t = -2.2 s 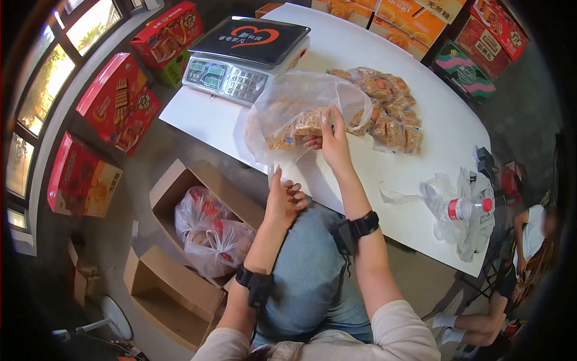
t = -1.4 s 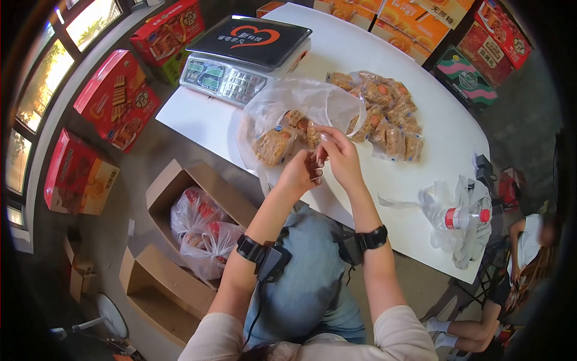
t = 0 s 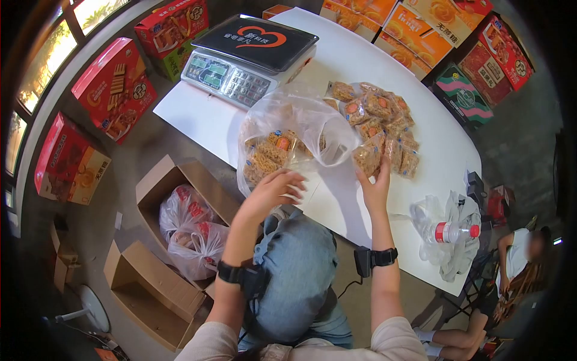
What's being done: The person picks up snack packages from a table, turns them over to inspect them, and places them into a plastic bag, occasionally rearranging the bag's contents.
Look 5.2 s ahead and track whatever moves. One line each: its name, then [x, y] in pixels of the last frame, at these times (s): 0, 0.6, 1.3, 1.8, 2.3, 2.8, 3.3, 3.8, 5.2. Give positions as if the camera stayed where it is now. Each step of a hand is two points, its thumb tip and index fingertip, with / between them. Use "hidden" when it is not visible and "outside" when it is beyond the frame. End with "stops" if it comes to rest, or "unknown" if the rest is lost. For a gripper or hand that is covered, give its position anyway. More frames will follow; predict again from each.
translucent plastic bag: [290, 140] [283, 138] [291, 154] [287, 155] [289, 138] [300, 129] [296, 131] stops
clear-wrapped snack package: [369, 154] [369, 141] [380, 188] [416, 232] [416, 226] [414, 234] [407, 260] [338, 224] [327, 222]
clear-wrapped snack package: [408, 162] [408, 162] [408, 162] [408, 162] [408, 162] [408, 162] [408, 162] [408, 162] [395, 170]
left hand: [290, 175]/[301, 179] [268, 174]/[270, 184] [233, 183]/[242, 203] [253, 200]/[248, 179] [296, 160]/[304, 141] [270, 156]/[265, 143] [361, 244]/[369, 228] [333, 222]/[313, 202] [312, 218]/[298, 186]
right hand: [356, 171]/[377, 154] [382, 150]/[364, 116] [362, 203]/[401, 168] [442, 239]/[397, 199] [435, 221]/[385, 209] [430, 228]/[384, 222] [413, 282]/[413, 210] [397, 180]/[421, 166] [396, 171]/[410, 160]

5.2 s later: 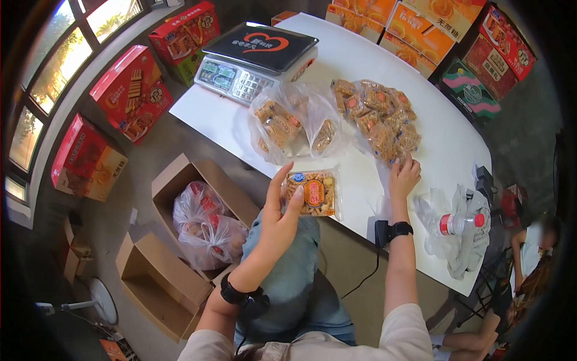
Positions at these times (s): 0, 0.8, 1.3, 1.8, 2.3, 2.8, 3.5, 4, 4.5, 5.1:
clear-wrapped snack package: [312, 193] [336, 166] [288, 136] [288, 130] [288, 130] [288, 130] [288, 130] [288, 130] [288, 130] hidden
clear-wrapped snack package: [382, 141] [382, 141] [382, 141] [382, 141] [389, 146] [399, 173] [397, 198] [361, 200] [365, 219] [373, 213]
left hand: [301, 192]/[289, 164] [280, 184]/[292, 169] [287, 181]/[284, 157] [284, 186]/[283, 160] [289, 185]/[283, 174] [306, 193]/[298, 173] [313, 207]/[314, 191] [334, 217]/[337, 204] [330, 208]/[334, 221] [334, 212]/[334, 208]
right hand: [397, 161]/[410, 150] [341, 176]/[356, 162] [280, 142]/[286, 135] [343, 169]/[345, 151] [378, 154]/[398, 140] [408, 186]/[392, 165] [382, 212]/[379, 189] [356, 219]/[351, 195] [388, 216]/[374, 192] [395, 218]/[393, 191]

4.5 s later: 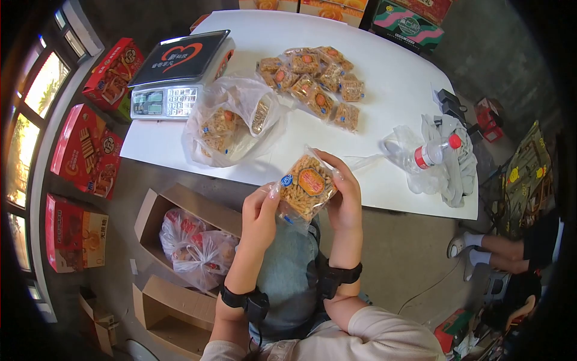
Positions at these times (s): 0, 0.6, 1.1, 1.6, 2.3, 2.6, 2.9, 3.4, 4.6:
clear-wrapped snack package: [307, 186] [315, 177] [289, 173] [276, 182] [311, 167] [315, 165] [311, 165] [292, 168] [265, 148]
left hand: [273, 187]/[285, 198] [283, 189]/[283, 186] [266, 182]/[270, 162] [251, 176]/[260, 159] [258, 177]/[263, 158] [270, 180]/[274, 163] [289, 196]/[284, 170] [262, 183]/[263, 165] [222, 153]/[219, 153]
right hand: [339, 173]/[318, 153] [348, 172]/[338, 144] [294, 188]/[307, 153] [330, 171]/[323, 147] [334, 165]/[346, 141] [337, 167]/[348, 143] [331, 167]/[345, 142] [312, 174]/[318, 151] [275, 161]/[277, 140]

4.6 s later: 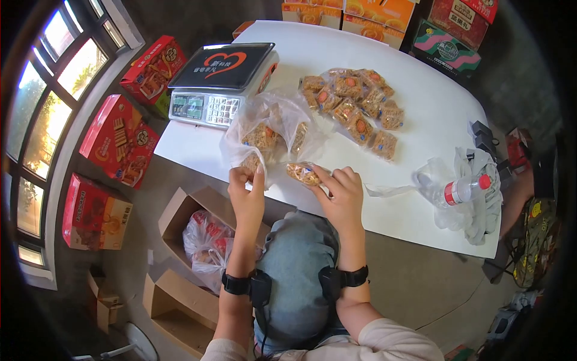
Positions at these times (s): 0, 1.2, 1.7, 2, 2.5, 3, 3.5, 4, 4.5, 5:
clear-wrapped snack package: [305, 174] [264, 142] hidden hidden hidden hidden hidden hidden hidden hidden
clear-wrapped snack package: [360, 129] [360, 129] [360, 129] [357, 122] [361, 126] [354, 200] [335, 221] [342, 216] [337, 219] [340, 221]
left hand: [260, 171]/[257, 171] [258, 189]/[244, 169] [251, 214]/[239, 196] [289, 227]/[288, 208] [293, 221]/[291, 203] [307, 228]/[307, 214] [321, 244]/[313, 219] [328, 242]/[325, 220] [330, 266]/[296, 203] [327, 259]/[298, 201]
right hand: [312, 187]/[316, 167] [269, 156]/[282, 126] [343, 141]/[348, 121] [347, 137]/[366, 112] [346, 132]/[366, 111] [384, 201]/[353, 177] [357, 228]/[336, 202] [380, 216]/[352, 183] [370, 229]/[351, 177] [372, 235]/[355, 179]

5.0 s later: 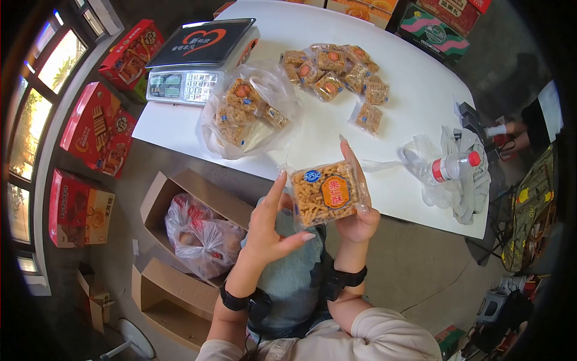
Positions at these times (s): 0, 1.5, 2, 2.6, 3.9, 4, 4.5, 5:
clear-wrapped snack package: [326, 192] [307, 188] [273, 196] [280, 187] [304, 190] [299, 193] [292, 147] [267, 115]
left hand: [314, 236]/[279, 173] [300, 219]/[279, 176] [281, 222]/[272, 182] [261, 194]/[276, 185] [285, 193]/[281, 168] [280, 192]/[278, 174] [246, 184]/[242, 168] [248, 175]/[245, 158]
right hand: [363, 206]/[341, 149] [342, 217]/[327, 157] [317, 195]/[295, 181] [299, 213]/[314, 164] [331, 192]/[318, 184] [342, 188]/[330, 170] [305, 139]/[298, 128] [271, 122]/[279, 104]

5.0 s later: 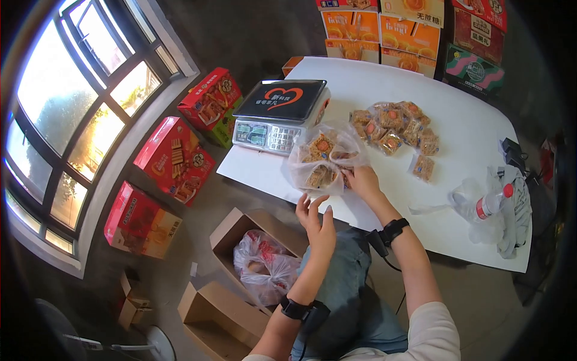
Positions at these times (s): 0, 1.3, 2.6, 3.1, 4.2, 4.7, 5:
translucent plastic bag: [323, 161] [325, 159] [334, 166] stops
clear-wrapped snack package: [343, 167] [337, 163] [355, 186] stops
clear-wrapped snack package: [422, 167] [422, 167] [379, 217] [372, 223] [363, 218] [386, 213] [385, 219]
left hand: [329, 211]/[327, 198] [344, 211]/[340, 198] [364, 221]/[366, 207] [364, 217]/[366, 212] [352, 214]/[351, 212] [345, 214]/[360, 202] [366, 224]/[375, 212]
right hand: [345, 172]/[351, 158] [336, 169]/[336, 158] [408, 206]/[383, 204] [391, 215]/[383, 213] [391, 233]/[403, 196] [375, 232]/[398, 200] [380, 240]/[401, 197]

